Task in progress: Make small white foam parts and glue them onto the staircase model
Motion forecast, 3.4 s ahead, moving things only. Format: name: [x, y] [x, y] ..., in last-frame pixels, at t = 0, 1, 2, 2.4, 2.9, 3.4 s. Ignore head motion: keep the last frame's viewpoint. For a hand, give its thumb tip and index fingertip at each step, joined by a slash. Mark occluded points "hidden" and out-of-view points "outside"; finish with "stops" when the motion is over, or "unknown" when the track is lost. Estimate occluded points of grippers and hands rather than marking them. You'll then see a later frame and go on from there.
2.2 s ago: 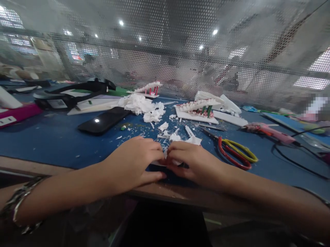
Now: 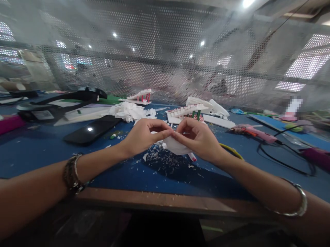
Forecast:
thin crumpled white sheet: [176, 145] [181, 148] [180, 160] [179, 160] stops
left hand: [174, 133]/[173, 135] [174, 135]/[174, 130] [172, 184]/[162, 196] [165, 189]/[162, 195] [165, 183]/[165, 190] [169, 185]/[165, 191]
right hand: [171, 134]/[180, 135] [176, 134]/[176, 131] [174, 196]/[177, 200] [173, 196]/[175, 198] [174, 192]/[173, 195] [174, 192]/[177, 196]

